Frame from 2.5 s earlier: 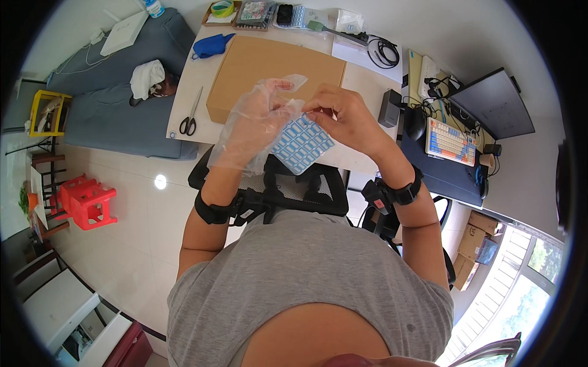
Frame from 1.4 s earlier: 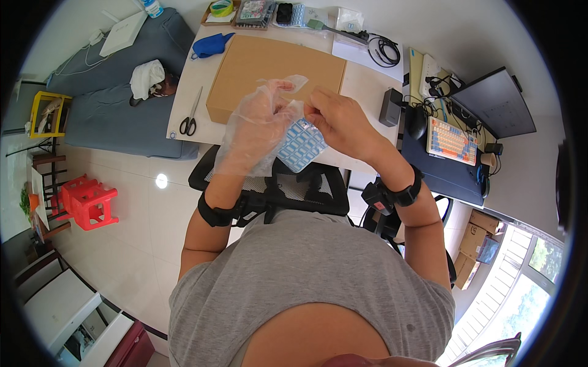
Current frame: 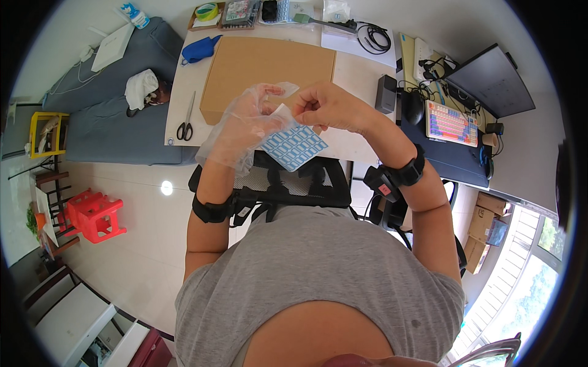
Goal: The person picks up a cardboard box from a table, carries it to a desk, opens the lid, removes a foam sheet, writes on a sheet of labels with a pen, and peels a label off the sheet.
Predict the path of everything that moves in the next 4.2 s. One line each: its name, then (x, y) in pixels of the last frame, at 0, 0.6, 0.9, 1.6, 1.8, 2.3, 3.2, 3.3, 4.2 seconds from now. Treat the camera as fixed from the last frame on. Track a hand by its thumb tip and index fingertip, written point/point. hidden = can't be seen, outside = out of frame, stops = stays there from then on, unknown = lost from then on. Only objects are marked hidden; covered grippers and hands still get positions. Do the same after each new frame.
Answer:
blue and white label sheet: (292, 143) (293, 147) (294, 149) (294, 150) (295, 153) (295, 155) (291, 151) stops
left hand: (284, 123)/(281, 96) (284, 122)/(283, 94) (283, 123)/(284, 94) (286, 125)/(288, 99) (285, 126)/(289, 100) (288, 116)/(294, 101) (286, 126)/(286, 98) (285, 125)/(286, 96) (283, 111)/(288, 93)

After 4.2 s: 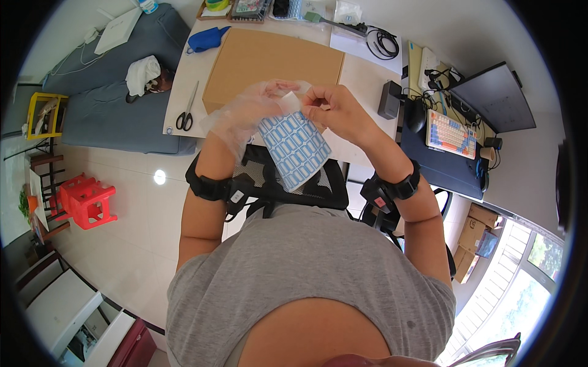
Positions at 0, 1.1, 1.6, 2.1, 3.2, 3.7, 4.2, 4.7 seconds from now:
blue and white label sheet: (293, 147) (288, 118) (287, 119) (287, 118) (288, 118) (291, 114) (300, 98) (305, 92)
left hand: (291, 109)/(297, 91) (296, 117)/(309, 106) (293, 120)/(314, 109) (297, 115)/(317, 107) (299, 112)/(314, 103) (298, 137)/(307, 122) (302, 126)/(313, 119) (300, 126)/(315, 123)
right hand: (304, 112)/(305, 113) (325, 111)/(324, 113) (327, 115)/(327, 116) (328, 115)/(328, 115) (328, 119)/(329, 119) (329, 118)/(327, 121) (334, 120)/(335, 122) (332, 124)/(331, 127)

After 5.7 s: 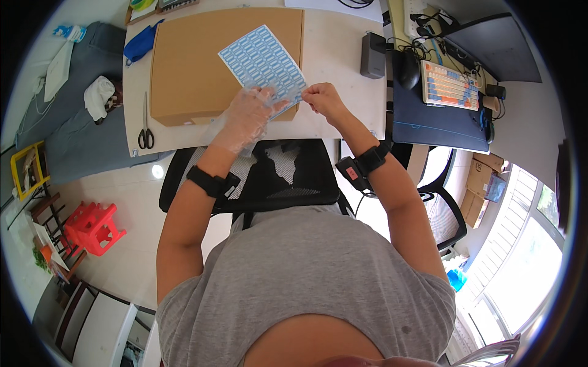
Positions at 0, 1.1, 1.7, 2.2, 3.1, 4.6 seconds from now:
blue and white label sheet: (263, 70) (264, 68) (264, 69) (264, 71) (336, 80) (336, 80)
small blue label sticker: (302, 95) (301, 97) (306, 106) (314, 90) (360, 102) (297, 116)
left hand: (265, 113)/(287, 101) (263, 114)/(287, 101) (263, 114)/(285, 101) (265, 100)/(275, 85) (169, 110)/(166, 114) (161, 114)/(161, 115)
right hand: (303, 96)/(303, 100) (305, 98)/(305, 101) (309, 109)/(308, 107) (322, 92)/(319, 92) (367, 106)/(365, 103) (301, 113)/(302, 114)

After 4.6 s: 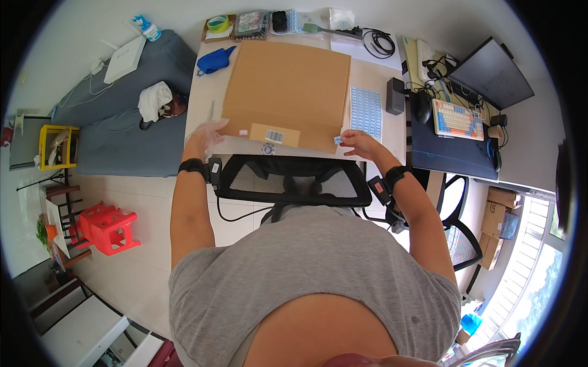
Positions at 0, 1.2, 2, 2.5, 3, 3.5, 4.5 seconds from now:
brown cardboard box: (287, 96) (291, 102) (288, 94) (287, 85) (288, 82) (284, 81) (267, 79)
small blue label sticker: (338, 140) (375, 72) (391, 44) (422, 48) (376, 57) (334, 75) (323, 130)
left hand: (225, 121)/(223, 123) (193, 94)/(183, 83) (198, 53)/(191, 49) (200, 25)/(194, 26) (205, 12)/(202, 11) (210, 16)/(203, 16) (205, 21)/(206, 11)
right hand: (342, 138)/(342, 139) (384, 73)/(382, 75) (397, 48)/(387, 44) (423, 56)/(418, 49) (383, 64)/(376, 60) (341, 79)/(334, 79) (323, 139)/(319, 134)

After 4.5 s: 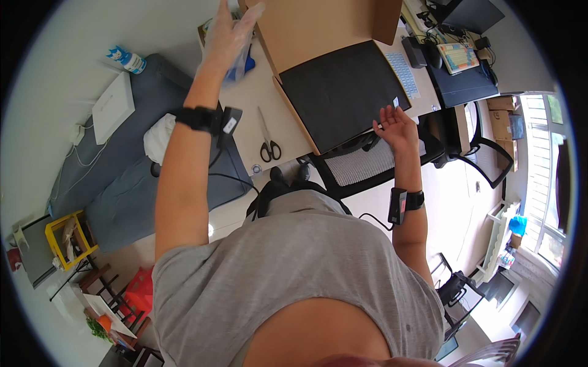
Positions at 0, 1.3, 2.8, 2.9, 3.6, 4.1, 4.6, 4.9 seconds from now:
brown cardboard box: (333, 66) (355, 77) (270, 111) (266, 104) (240, 80) (258, 80) stops
small blue label sticker: (396, 102) (423, 129) (359, 101) (353, 70) (329, 6) (256, 77) (249, 77) (242, 73)
black-handled scissors: (267, 139) (275, 60) hidden hidden hidden hidden hidden hidden
left hand: (252, 13)/(237, 4) (268, 72)/(274, 58) (214, 134)/(212, 129) (214, 139)/(213, 133) (199, 67)/(199, 63) (194, 60)/(198, 62) stops
right hand: (399, 110)/(393, 107) (424, 131)/(417, 131) (371, 96)/(361, 97) (364, 69)/(351, 69) (334, 8)/(321, 5) (261, 79)/(261, 80) (254, 78)/(252, 78) (248, 73)/(248, 74)

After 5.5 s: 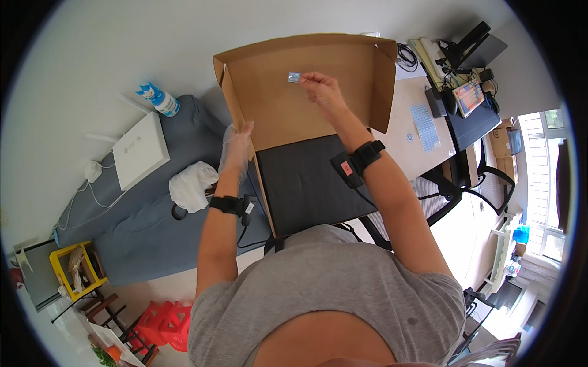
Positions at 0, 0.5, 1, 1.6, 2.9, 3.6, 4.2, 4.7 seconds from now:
small blue label sticker: (294, 78) (265, 70) (280, 65) (302, 60) stops
left hand: (249, 123)/(248, 121) (245, 112)/(237, 93) (242, 115)/(241, 102) (241, 118)/(242, 110) (239, 116)/(237, 105) (240, 116)/(238, 104) (240, 117)/(239, 106) (239, 115)/(237, 109)
right hand: (300, 80)/(299, 80) (275, 72)/(274, 70) (282, 71)/(285, 67) (305, 64)/(308, 62) stops

